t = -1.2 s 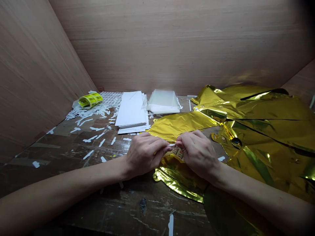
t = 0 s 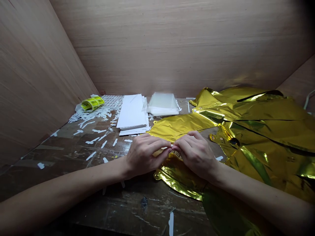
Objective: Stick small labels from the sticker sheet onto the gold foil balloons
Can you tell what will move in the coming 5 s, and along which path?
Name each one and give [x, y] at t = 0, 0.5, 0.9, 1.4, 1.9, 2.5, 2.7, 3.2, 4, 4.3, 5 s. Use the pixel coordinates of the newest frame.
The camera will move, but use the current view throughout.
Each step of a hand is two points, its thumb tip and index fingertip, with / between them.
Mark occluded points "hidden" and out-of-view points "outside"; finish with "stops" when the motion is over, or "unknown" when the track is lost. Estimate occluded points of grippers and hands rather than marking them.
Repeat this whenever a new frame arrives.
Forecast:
white sticker sheet with CE labels: [174, 150] [165, 146] [153, 188] [152, 183] [152, 183] [152, 183] [152, 183] [152, 183] [152, 181] [151, 180] [151, 178]
small CE label: hidden [161, 124] [151, 133] [149, 136] [148, 132] [149, 136] stops
left hand: [169, 150]/[171, 148] [158, 129]/[160, 127] [152, 133]/[153, 135] [151, 136]/[152, 138] [151, 132]/[151, 133] [153, 135]/[153, 138] stops
right hand: [174, 147]/[178, 150] [182, 146]/[179, 149] [174, 183]/[169, 183] [172, 179]/[167, 179] [172, 179]/[167, 180] [171, 179]/[169, 180] stops

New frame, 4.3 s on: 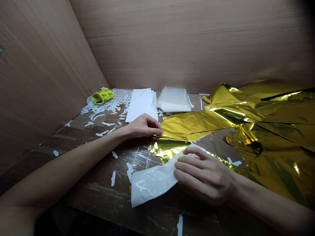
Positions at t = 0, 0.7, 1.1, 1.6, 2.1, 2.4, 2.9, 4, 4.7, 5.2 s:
white sticker sheet with CE labels: [160, 179] [160, 177] [159, 176] [159, 176] [159, 176] [159, 176] [159, 176] [159, 177] [159, 177] [163, 158]
left hand: [164, 134]/[162, 134] [163, 134]/[162, 134] [164, 133]/[163, 134] [164, 133]/[162, 134] [164, 133]/[163, 134] [164, 133]/[162, 133] [164, 133]/[162, 134] [167, 134]/[162, 132] [163, 134]/[157, 132] [171, 164]/[179, 146]
right hand: [181, 179]/[178, 179] [181, 179]/[178, 179] [181, 179]/[181, 180] [181, 178]/[180, 179] [181, 178]/[180, 178] [181, 178]/[181, 179] [181, 179]/[180, 179] [180, 179]/[181, 180] [180, 179]/[182, 182] [186, 154]/[181, 154]

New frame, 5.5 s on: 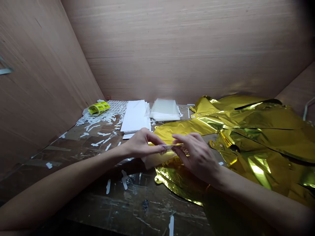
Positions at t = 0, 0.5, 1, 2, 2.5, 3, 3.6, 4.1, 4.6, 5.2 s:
white sticker sheet with CE labels: [161, 156] [156, 118] [152, 133] [138, 129] [157, 136] [164, 149] [168, 156] [167, 159] [169, 161] [166, 166]
gold foil balloon: [235, 151] [235, 151] [236, 152] [250, 161] hidden hidden [247, 135] stops
left hand: [165, 151]/[167, 147] [147, 117]/[147, 116] [142, 127]/[145, 128] [154, 124]/[156, 133] [160, 131]/[159, 135] [157, 130]/[157, 128] [169, 150]/[167, 146] [168, 148]/[165, 151] [168, 150]/[163, 156] [169, 150]/[168, 150]
right hand: [178, 146]/[174, 138] [168, 169]/[162, 162] [189, 128]/[189, 134] [183, 148]/[187, 154] unknown

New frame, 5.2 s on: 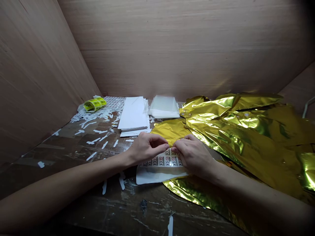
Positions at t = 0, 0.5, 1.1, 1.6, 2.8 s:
white sticker sheet with CE labels: [165, 165] [163, 167] [159, 179] stops
small CE label: hidden [167, 147] [151, 136] [151, 138] [153, 140]
left hand: [169, 148]/[167, 149] [169, 150]/[167, 145] [155, 137]/[152, 134] [154, 138]/[152, 135] [156, 141]/[154, 137]
right hand: [174, 146]/[178, 153] [172, 148]/[177, 155] [172, 155]/[176, 161] stops

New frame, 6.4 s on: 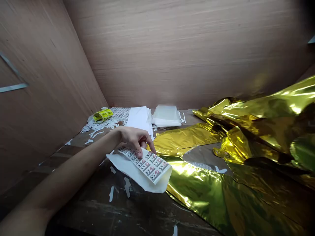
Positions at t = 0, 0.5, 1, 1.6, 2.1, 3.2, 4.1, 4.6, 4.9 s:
white sticker sheet with CE labels: [144, 167] [146, 167] [164, 163] [170, 167] [168, 174] [165, 197] stops
gold foil balloon: hidden [266, 123] [253, 137] [239, 133] stops
small CE label: hidden hidden hidden hidden [174, 155] [151, 146] stops
left hand: [139, 160]/[156, 156] [142, 161]/[157, 156] [164, 161]/[166, 155] [175, 153]/[174, 152] [174, 157]/[172, 152] [154, 147]/[150, 143] stops

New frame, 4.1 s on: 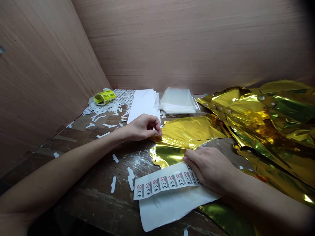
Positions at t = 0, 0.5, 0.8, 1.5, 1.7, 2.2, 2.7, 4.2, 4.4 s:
white sticker sheet with CE labels: [172, 192] [173, 192] [172, 192] [172, 193] [172, 193] [169, 183] [147, 110] [140, 170] [140, 169]
left hand: [161, 135]/[159, 131] [162, 137]/[158, 132] [162, 137]/[158, 132] [166, 143]/[162, 133] [168, 143]/[162, 130] [179, 174]/[177, 156] [146, 107]/[145, 105] [132, 164]/[158, 155] [134, 163]/[158, 155]
right hand: [186, 158]/[190, 164] [186, 158]/[190, 164] [186, 158]/[191, 164] [185, 159]/[193, 166] [184, 158]/[193, 166] [187, 154]/[193, 161] [178, 192]/[177, 173] unknown

